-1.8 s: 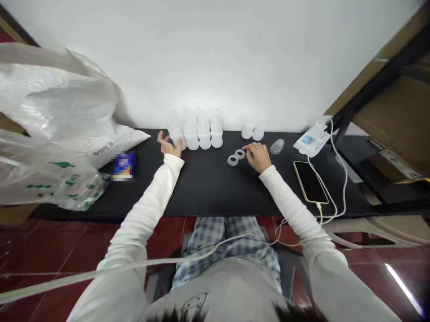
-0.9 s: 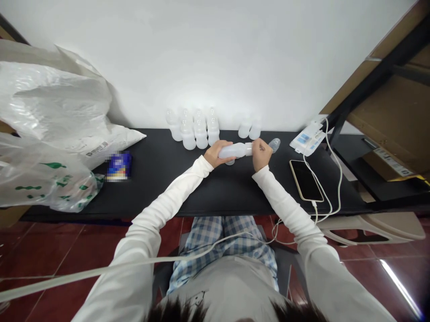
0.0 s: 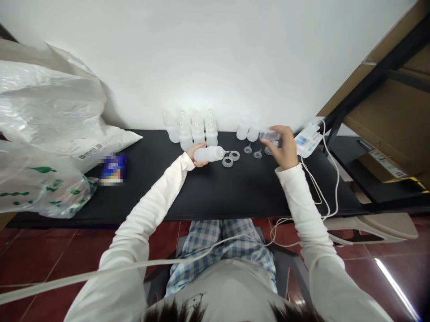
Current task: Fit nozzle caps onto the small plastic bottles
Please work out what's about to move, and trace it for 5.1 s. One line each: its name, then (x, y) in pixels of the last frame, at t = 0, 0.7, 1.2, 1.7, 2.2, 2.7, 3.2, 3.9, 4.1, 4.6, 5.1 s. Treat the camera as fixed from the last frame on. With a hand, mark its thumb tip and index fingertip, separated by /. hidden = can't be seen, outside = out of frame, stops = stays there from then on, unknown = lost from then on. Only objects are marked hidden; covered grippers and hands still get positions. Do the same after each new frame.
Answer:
small white plastic bottle: (206, 155) (220, 149) (228, 157) (218, 158) (226, 154) (234, 149) (239, 128) (239, 131) stops
clear plastic dome cap: (269, 136) (252, 138) (248, 154) (240, 155) (250, 149) (275, 136) (277, 142) (270, 146) (258, 151) hidden hidden
translucent screw ring: (220, 153) (235, 145) (241, 154) (235, 156) (243, 150) (269, 136) (270, 143) (262, 143) (248, 150) (236, 157) (212, 160)
clear pointed nozzle: (226, 152) (241, 142) hidden hidden hidden hidden hidden hidden (253, 150) (241, 157) (259, 162)
left hand: (208, 141)/(215, 156) (220, 155)/(217, 144) (225, 157)/(225, 151) (213, 143)/(221, 157) (224, 154)/(223, 149) (229, 145)/(231, 148) (240, 136)/(233, 130) (239, 139)/(238, 130) (250, 155)/(252, 144) (236, 145)/(238, 156) (214, 164)/(213, 156)
right hand: (263, 140)/(265, 130) (249, 137)/(244, 138) (244, 145)/(238, 151) (236, 160)/(230, 158) (242, 153)/(241, 144) (269, 142)/(269, 136) (266, 144)/(278, 135) (259, 145)/(266, 143) (252, 147)/(253, 148) (239, 157)/(242, 155) (258, 164)/(260, 159)

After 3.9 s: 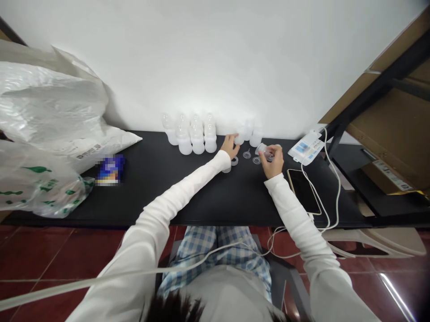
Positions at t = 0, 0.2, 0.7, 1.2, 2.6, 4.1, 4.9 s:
small white plastic bottle: (210, 141) (210, 141) (210, 141) (210, 141) (229, 154) (232, 158) (222, 167)
clear plastic dome cap: (269, 153) (257, 157) hidden hidden hidden hidden hidden
clear plastic dome cap: (210, 124) (210, 124) (210, 124) (210, 124) (251, 157) (251, 151) (251, 166)
translucent screw ring: (261, 149) (246, 156) (234, 163) (210, 164) (205, 163) stops
translucent screw ring: hidden hidden hidden hidden (243, 156) (244, 154) (243, 166)
clear pointed nozzle: hidden (252, 156) (239, 162) (258, 168) hidden hidden hidden
left hand: (238, 144)/(238, 135) (249, 161)/(251, 149) (235, 150)/(236, 161) (212, 168)/(211, 160) (226, 141)/(225, 145) (236, 165)/(236, 149) (225, 153)/(228, 175)
right hand: (258, 151)/(266, 149) (250, 153)/(252, 154) (237, 163)/(241, 161) (257, 170)/(259, 165) unknown

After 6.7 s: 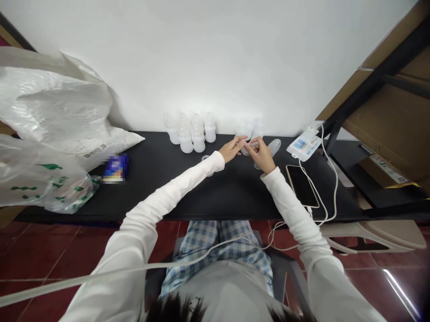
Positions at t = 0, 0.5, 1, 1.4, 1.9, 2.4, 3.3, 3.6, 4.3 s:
small white plastic bottle: (199, 141) (199, 141) (199, 141) (199, 141) (221, 146) (231, 152) (224, 153) (210, 153) (218, 147)
clear plastic dome cap: (197, 124) (197, 124) (197, 124) (197, 124) (235, 132) (257, 148) (250, 153) (268, 146) (267, 135)
translucent screw ring: (246, 147) (225, 162) (192, 165) (198, 166) hidden hidden hidden (198, 168) (198, 168)
translucent screw ring: hidden hidden hidden hidden (230, 138) (249, 150) (242, 153) (227, 151) (234, 143)
clear pointed nozzle: hidden (228, 161) (244, 161) stops
clear pointed nozzle: hidden hidden hidden hidden hidden hidden hidden (235, 150) (241, 141)
left hand: (244, 140)/(247, 137) (227, 151)/(230, 156) (199, 167)/(195, 160) (200, 169)/(196, 161) (216, 156)/(209, 138) (229, 136)/(231, 157) (220, 145)/(220, 149) (206, 136)/(209, 155) (218, 153)/(216, 143)
right hand: (244, 144)/(250, 146) (227, 159)/(231, 160) (245, 162)/(246, 159) (206, 135)/(204, 123) (227, 131)/(232, 127) (257, 140)/(260, 147) (245, 144)/(246, 154) (263, 152)/(258, 148) (261, 133)/(261, 129)

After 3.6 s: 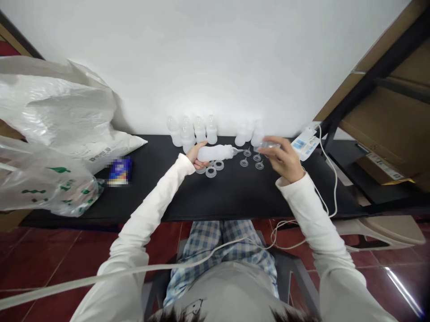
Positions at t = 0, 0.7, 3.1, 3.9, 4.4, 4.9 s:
small white plastic bottle: (212, 154) (221, 148) (241, 136) stops
clear plastic dome cap: (269, 146) (267, 136) (273, 144) (277, 142) stops
translucent screw ring: (229, 152) (236, 144) hidden (218, 155) (199, 158) (199, 160)
clear pointed nozzle: (236, 151) (243, 142) hidden (243, 153) (252, 169) (252, 169)
left hand: (208, 138)/(211, 156) (221, 154)/(218, 144) (241, 142)/(237, 133) (218, 141)/(220, 153) (202, 160)/(198, 156) (195, 146)/(180, 136)
right hand: (264, 151)/(260, 148) (261, 134)/(261, 130) (261, 146)/(267, 142) (242, 156)/(244, 155) (254, 171)/(250, 167) (250, 156)/(246, 156)

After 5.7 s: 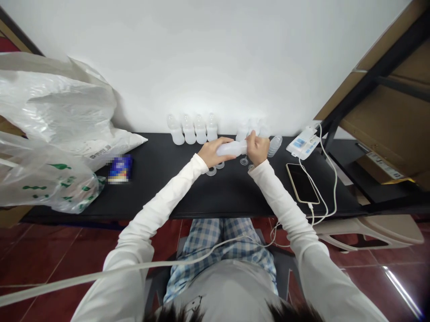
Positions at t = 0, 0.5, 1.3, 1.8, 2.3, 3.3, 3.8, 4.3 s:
small white plastic bottle: (230, 149) (224, 164) (213, 157) (213, 148) (229, 134) (235, 134) stops
clear plastic dome cap: (252, 146) (250, 161) (243, 151) (276, 138) (292, 142) (247, 146) (247, 145) (242, 153)
translucent screw ring: (245, 147) (243, 161) (234, 152) (268, 135) (282, 143) (237, 147) (236, 147) (233, 151)
left hand: (235, 157)/(232, 144) (232, 149)/(235, 170) (222, 144)/(228, 164) (215, 139)/(221, 148) (232, 140)/(227, 131) (235, 143)/(229, 149) (233, 146)/(231, 150) (232, 149)/(224, 155)
right hand: (250, 130)/(243, 145) (240, 163)/(237, 154) (239, 157)/(235, 151) (272, 144)/(272, 135) (290, 140)/(287, 136) (237, 141)/(243, 146) (241, 138)/(244, 144) (235, 147)/(240, 153)

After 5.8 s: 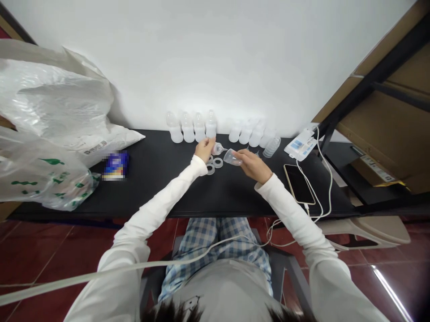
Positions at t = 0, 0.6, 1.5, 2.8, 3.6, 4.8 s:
small white plastic bottle: (176, 133) (176, 133) (176, 133) (173, 132) (229, 145) (232, 147)
clear plastic dome cap: (232, 157) (270, 154) stops
translucent screw ring: (217, 148) (214, 147) (226, 157) (188, 162) stops
clear pointed nozzle: (222, 148) (221, 149) (230, 156) (229, 160) stops
left hand: (216, 136)/(211, 149) (214, 146)/(210, 149) (229, 143)/(227, 155) (180, 138)/(169, 130) unknown
right hand: (235, 161)/(234, 153) (268, 159)/(277, 158) (230, 147)/(234, 161) (245, 154)/(243, 148) (251, 136)/(243, 138) (253, 130)/(247, 147)

